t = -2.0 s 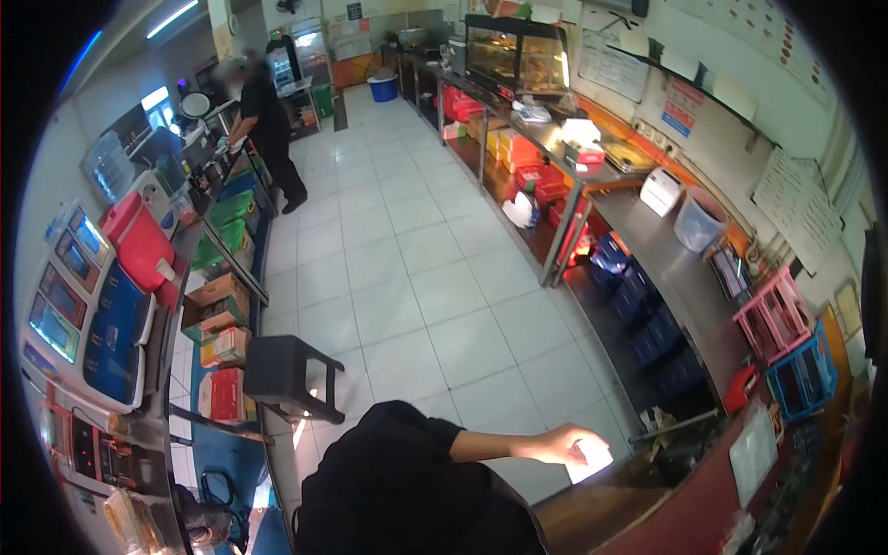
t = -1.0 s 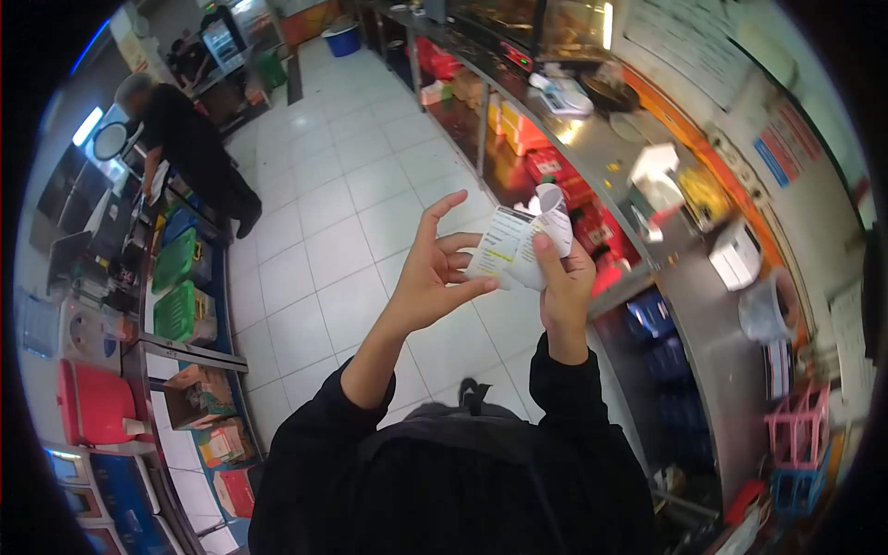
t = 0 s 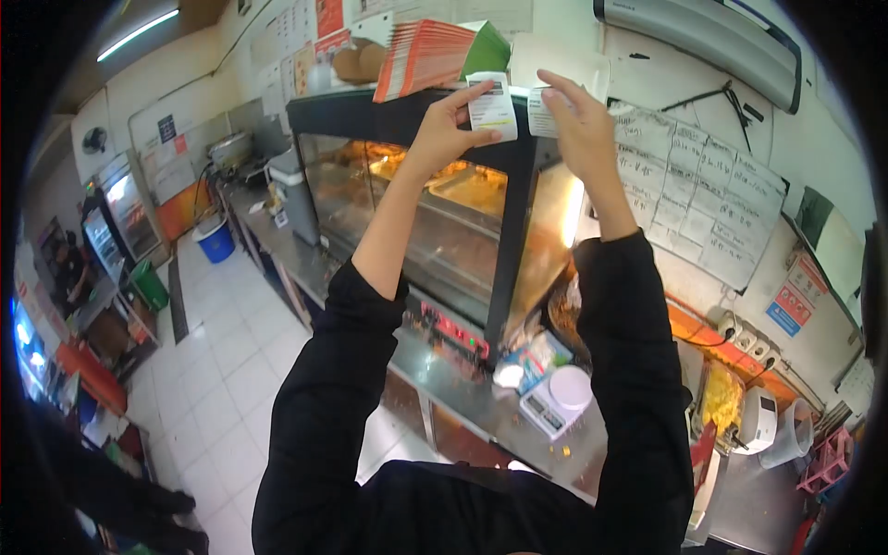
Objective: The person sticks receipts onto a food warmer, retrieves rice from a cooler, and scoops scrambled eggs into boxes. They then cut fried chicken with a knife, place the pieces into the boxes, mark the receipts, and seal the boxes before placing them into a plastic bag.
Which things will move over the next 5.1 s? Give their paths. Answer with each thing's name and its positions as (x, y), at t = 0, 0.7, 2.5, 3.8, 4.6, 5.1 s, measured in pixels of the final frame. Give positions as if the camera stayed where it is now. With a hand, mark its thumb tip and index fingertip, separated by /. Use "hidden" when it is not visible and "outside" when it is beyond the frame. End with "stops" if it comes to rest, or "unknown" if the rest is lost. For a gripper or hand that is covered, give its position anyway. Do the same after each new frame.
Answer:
white receipt with yellow highlight: (491, 107) (469, 118) hidden hidden hidden hidden
curled white receipt: (545, 112) (505, 115) hidden hidden hidden hidden
left hand: (502, 135)/(496, 85) (470, 138)/(474, 93) (404, 414)/(472, 430) unknown
right hand: (548, 103)/(547, 69) (491, 93)/(511, 85) (368, 391)/(472, 381) unknown

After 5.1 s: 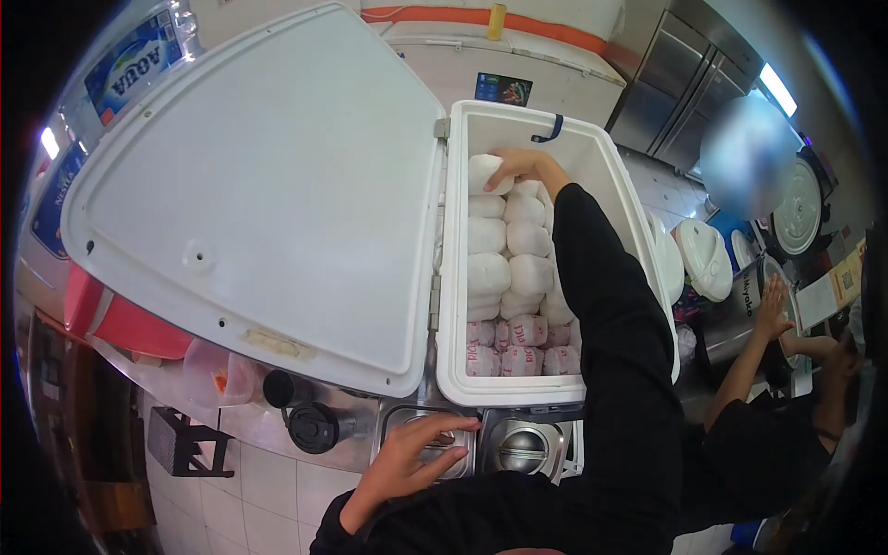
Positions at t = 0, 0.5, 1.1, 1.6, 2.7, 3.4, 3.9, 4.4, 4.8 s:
paper-wrapped rice ball: (487, 173) (498, 171) outside outside hidden hidden hidden hidden hidden
paper-wrapped rice ball: hidden (488, 187) (444, 543) hidden hidden hidden hidden hidden hidden
left hand: (464, 450)/(473, 421) (460, 488)/(478, 458) outside outside unknown
right hand: (487, 187)/(482, 164) (515, 214)/(502, 149) outside outside unknown

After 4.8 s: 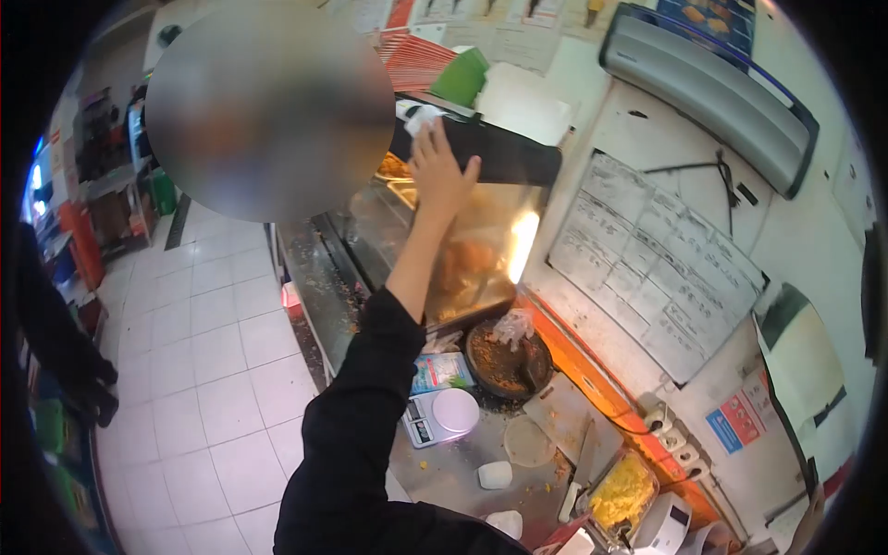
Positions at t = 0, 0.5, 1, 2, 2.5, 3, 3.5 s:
paper-wrapped rice ball: (505, 524) (505, 524) (505, 524) hidden hidden (479, 529) (480, 501)
orange and blue takeaway box: (836, 449) (836, 449) hidden outside (423, 448) (424, 455) (471, 503)
left hand: (476, 158)/(435, 118) (448, 115)/(443, 90) (795, 462)/(828, 449) (711, 450)/(732, 422) (403, 439)/(425, 435) (404, 433)/(423, 436) (478, 481)/(494, 485)

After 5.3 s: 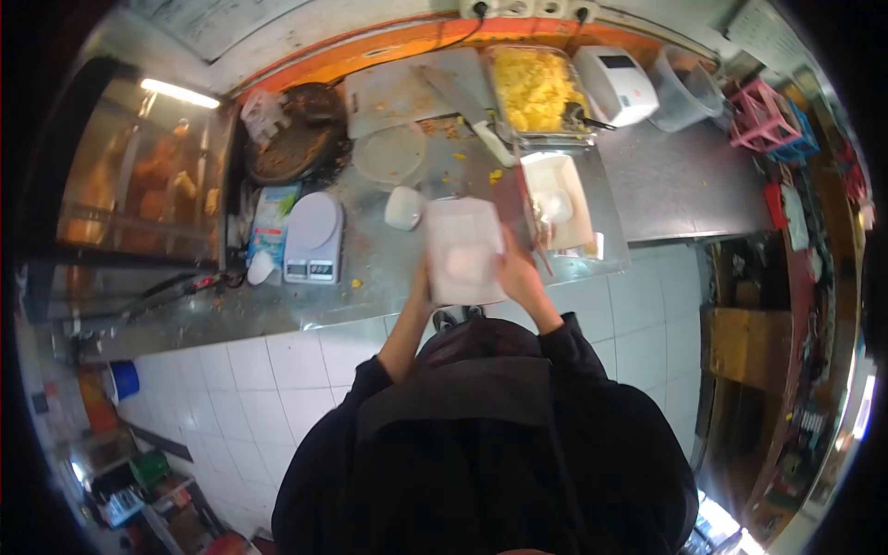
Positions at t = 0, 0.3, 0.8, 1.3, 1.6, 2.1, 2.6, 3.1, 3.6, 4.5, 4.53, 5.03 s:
paper-wrapped rice ball: (404, 208) (404, 208) (404, 208) (404, 208) (404, 208) (401, 210) (397, 211) (394, 213) (334, 214) hidden hidden hidden
orange and blue takeaway box: (463, 250) (492, 222) stops
green and white takeaway box: hidden hidden hidden hidden hidden (51, 281) (151, 283) (248, 241) (299, 224) (413, 254) stops
left hand: (427, 252)/(444, 246) (424, 219)/(428, 221) (73, 364)/(73, 353) (101, 348)/(99, 340) (75, 293)/(56, 231) unknown
right hand: (494, 257)/(503, 229) (511, 244)/(511, 205) unknown

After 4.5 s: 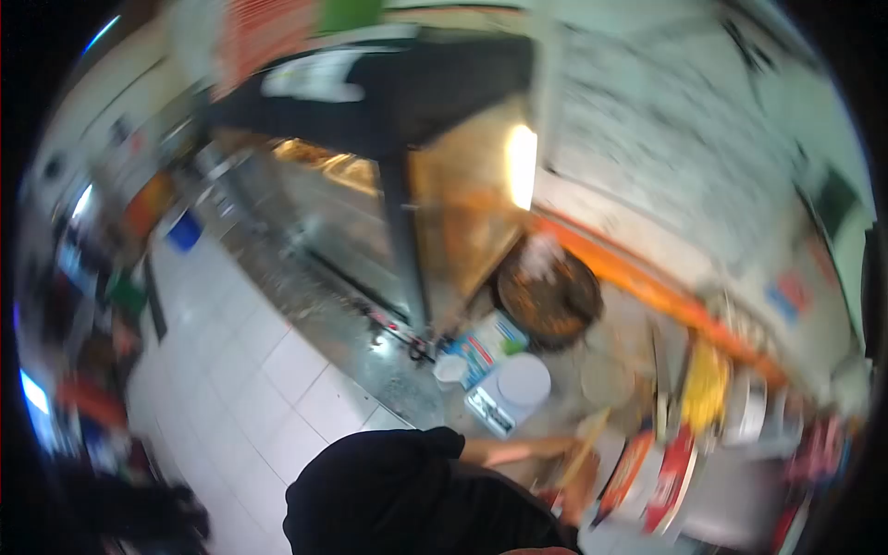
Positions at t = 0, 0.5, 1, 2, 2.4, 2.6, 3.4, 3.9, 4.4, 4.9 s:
left hand: (576, 444)/(584, 448) (522, 401)/(518, 405) (385, 384)/(396, 366) (436, 510)/(494, 503) (668, 437)/(664, 434) (707, 425)/(708, 420) (691, 438)/(717, 405) (690, 437)/(718, 404) (689, 434)/(721, 405) (688, 433)/(724, 415)
right hand: (563, 460)/(579, 446) (608, 443)/(618, 434) (388, 396)/(410, 366) (548, 501)/(553, 486) (737, 470)/(740, 466) (735, 436)/(737, 433) (714, 422)/(710, 426) (716, 425)/(714, 433) (718, 427)/(716, 435) (719, 436)/(716, 446)

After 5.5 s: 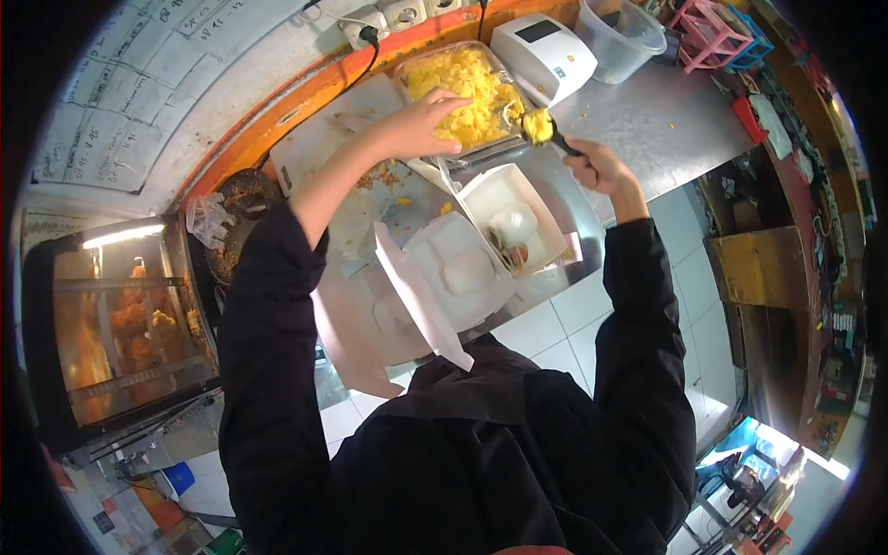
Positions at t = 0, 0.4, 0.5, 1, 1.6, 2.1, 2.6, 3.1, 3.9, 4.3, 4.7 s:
red and white takeaway box: (512, 222) (512, 222) (512, 222) (512, 222) (509, 223) (515, 220) (511, 223) (517, 224) (529, 239) stops
black serving scoop: (544, 130) (546, 235) (545, 242) (551, 233) (532, 239) (530, 247) (530, 253) (541, 242) (526, 194) (438, 258) (479, 303)
left hand: (457, 146)/(471, 98) (397, 260)/(406, 198) (389, 277)/(387, 214) (463, 313)/(412, 289) (516, 290)/(479, 246) (527, 290)/(482, 285) (568, 275)/(519, 263) (571, 276)/(523, 262) (542, 318)/(526, 307) (489, 315)/(475, 329) (491, 315)/(474, 328)
right hand: (569, 139)/(576, 150) (569, 243)/(555, 226) (567, 254)/(552, 231) (574, 239)/(556, 222) (556, 252)/(543, 226) (549, 248)/(534, 232) (546, 249)/(534, 246) (548, 225)/(541, 234) (538, 164)/(531, 185) (434, 229)/(439, 244) (505, 285)/(478, 283)

